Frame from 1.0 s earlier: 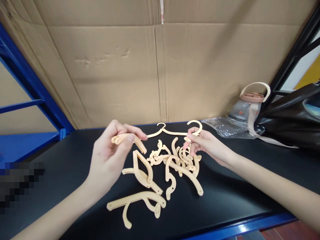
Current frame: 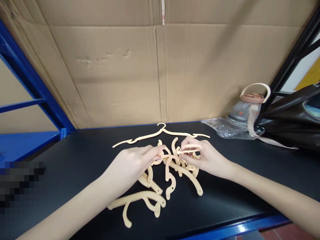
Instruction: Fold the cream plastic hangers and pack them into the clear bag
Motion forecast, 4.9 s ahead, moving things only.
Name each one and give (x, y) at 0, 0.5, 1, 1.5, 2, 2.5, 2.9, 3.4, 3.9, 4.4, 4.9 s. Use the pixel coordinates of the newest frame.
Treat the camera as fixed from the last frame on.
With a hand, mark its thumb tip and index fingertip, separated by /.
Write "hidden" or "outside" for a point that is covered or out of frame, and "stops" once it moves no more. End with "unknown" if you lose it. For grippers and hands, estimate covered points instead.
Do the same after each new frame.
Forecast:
cream plastic hanger hook: (192, 149) (192, 149) (191, 160) (189, 188) (188, 187) (183, 187) (184, 175) (184, 156) (161, 132) (155, 125) (155, 128)
long cream hanger arm: (150, 159) (148, 161) (143, 167) (144, 171) (143, 170) (142, 170) (142, 169) (145, 167) (135, 153) (129, 149) (130, 152)
left hand: (157, 157)/(163, 151) (159, 155)/(154, 165) (165, 165)/(161, 173) (169, 167)/(163, 175) (170, 167)/(161, 174) (166, 166)/(160, 173) (155, 166)/(160, 170) (168, 166)/(165, 172) (156, 148)/(152, 155) (149, 142)/(151, 146) (151, 141)/(154, 147)
right hand: (181, 157)/(183, 154) (178, 158)/(182, 158) (178, 164)/(180, 164) (181, 170)/(179, 177) (179, 166)/(184, 175) (177, 168)/(184, 176) (178, 168)/(177, 172) (174, 166)/(173, 166) (184, 145)/(181, 148) (185, 150)/(183, 152) (201, 188)/(194, 194)

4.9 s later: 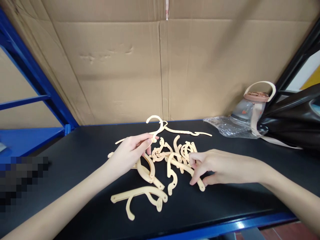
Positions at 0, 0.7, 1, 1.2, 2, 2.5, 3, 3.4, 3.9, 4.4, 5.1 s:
cream plastic hanger hook: (157, 125) (152, 122) (161, 132) (167, 136) (182, 151) (180, 153) (172, 162) (174, 140) (194, 120) (187, 115) (221, 126)
long cream hanger arm: (133, 148) (146, 157) (147, 183) (152, 174) (151, 167) (150, 168) (147, 169) (151, 164) (166, 141) (161, 137) (188, 151)
long cream hanger arm: (191, 171) (201, 133) (192, 155) (195, 157) (197, 157) (198, 160) (198, 163) (197, 162) (203, 150) (198, 140) (244, 168)
left hand: (153, 138)/(156, 144) (160, 140)/(161, 141) (170, 154)/(172, 152) (172, 153)/(172, 163) (176, 167)/(179, 175) (175, 166)/(179, 174) (173, 167)/(177, 172) (175, 160)/(178, 161) (159, 143)/(160, 142) (155, 140)/(150, 140) (167, 154)/(165, 146)
right hand: (202, 184)/(195, 190) (197, 138)/(198, 141) (181, 168)/(172, 161) (180, 169)/(182, 165) (182, 171)/(182, 170) (180, 168)/(180, 170) (180, 168)/(181, 171) (179, 163)/(177, 160) (188, 136)/(191, 143) (195, 136)/(198, 119) (190, 155)/(175, 148)

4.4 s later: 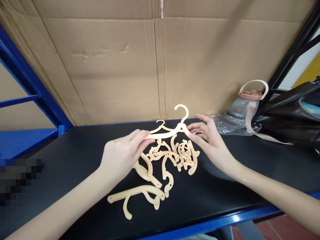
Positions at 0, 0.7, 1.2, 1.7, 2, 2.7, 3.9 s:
cream plastic hanger hook: (183, 113) (216, 123) (220, 116) (216, 113) (213, 115) (218, 119) (219, 133)
long cream hanger arm: (158, 136) (184, 149) (190, 144) (190, 142) (189, 145) (189, 146) (185, 156)
long cream hanger arm: (194, 137) (238, 163) (236, 155) (235, 145) (239, 146) (223, 140) (218, 134)
notched cream hanger end piece: hidden (156, 152) (153, 151) (161, 135) (156, 142) (149, 152) (158, 169)
left hand: (151, 139)/(147, 139) (164, 152)/(162, 144) (154, 154)/(155, 149) (154, 143)/(154, 138) (150, 132)/(156, 138) (152, 140)/(149, 155) (155, 172)/(158, 182)
right hand: (192, 134)/(194, 117) (186, 153)/(172, 146) (189, 146)/(176, 141) (186, 147)/(180, 146) (181, 150)/(183, 150) (184, 152)/(177, 154) (177, 166)/(172, 170)

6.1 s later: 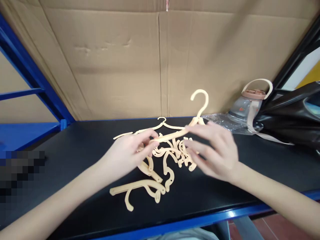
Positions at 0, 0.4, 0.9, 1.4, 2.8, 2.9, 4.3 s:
cream plastic hanger hook: (202, 102) (187, 99) (192, 98) (189, 95) (152, 92) (152, 94) (152, 92)
long cream hanger arm: (173, 135) (167, 125) (171, 118) (165, 117) (142, 125) (142, 125) (133, 124)
long cream hanger arm: (205, 126) (197, 120) (198, 118) (191, 120) (177, 115) (178, 114) (170, 120)
notched cream hanger end piece: (144, 144) (135, 135) (138, 122) (133, 117) (99, 148) (99, 149) (88, 138)
left hand: (159, 144)/(156, 146) (135, 112)/(148, 119) (139, 123)/(137, 119) (141, 126)/(141, 110) (132, 133)/(149, 127) (132, 133)/(149, 128) (128, 131)/(144, 125)
right hand: (190, 145)/(184, 139) (195, 125)/(207, 131) (196, 124)/(209, 131) (195, 127)/(191, 127) (188, 143)/(184, 140) (186, 145)/(182, 142) (182, 141)/(178, 141)

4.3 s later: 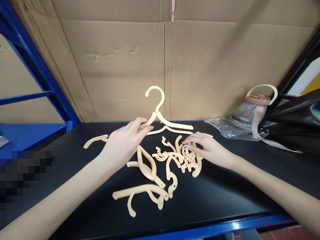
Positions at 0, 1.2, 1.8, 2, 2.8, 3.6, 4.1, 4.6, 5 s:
cream plastic hanger hook: (158, 97) (161, 100) (163, 115) (156, 123) (147, 132) (145, 134) (144, 135) (147, 134) (150, 128)
long cream hanger arm: (138, 128) (143, 131) (149, 137) (144, 142) (138, 146) (136, 147) (134, 150) (138, 148) (140, 147)
long cream hanger arm: (174, 125) (181, 128) (181, 137) (176, 141) (172, 145) (169, 145) (169, 146) (173, 146) (173, 144)
notched cream hanger end piece: (97, 140) (104, 143) (123, 140) (118, 137) (113, 141) (109, 142) (103, 145) (108, 143) (112, 140)
notched cream hanger end piece: (191, 148) (213, 129) (208, 137) (204, 142) (198, 136) (194, 142) (195, 143) (201, 146) (200, 143)
left hand: (134, 135)/(149, 128) (137, 139)/(153, 134) (163, 143)/(167, 139) (184, 148)/(183, 146) (186, 147)/(187, 149) (180, 145)/(184, 147) (179, 146)/(183, 148) (183, 148)/(187, 151) (186, 149)/(189, 145)
right hand: (187, 146)/(182, 145) (201, 124)/(201, 127) (194, 142)/(196, 146) (190, 147)/(193, 150) (199, 136)/(201, 141) (196, 143)/(196, 146) (203, 150)/(196, 150) (198, 148)/(201, 154) (193, 144)/(192, 145)

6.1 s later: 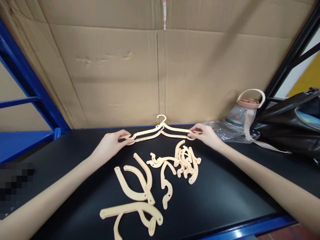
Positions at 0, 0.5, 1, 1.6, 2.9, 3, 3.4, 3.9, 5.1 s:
cream plastic hanger hook: (162, 119) (160, 126) stops
long cream hanger arm: (147, 131) (147, 137) stops
long cream hanger arm: (177, 129) (174, 135) stops
notched cream hanger end piece: (123, 137) (123, 141) (120, 143) stops
notched cream hanger end piece: (198, 132) (194, 137) (199, 138) stops
left hand: (134, 138)/(130, 138) (133, 143)/(129, 142) (120, 147)/(119, 138) (119, 144)/(119, 142) (118, 143)/(115, 146) (117, 143)/(115, 145) (120, 143)/(116, 141) (131, 154)/(141, 151) (128, 217)/(131, 193)
right hand: (188, 134)/(190, 133) (185, 139)/(186, 137) (196, 139)/(195, 133) (200, 139)/(198, 136) (200, 139)/(199, 137) (200, 139)/(199, 136) (198, 137)/(199, 133) (187, 151)/(182, 146) (174, 225)/(163, 206)

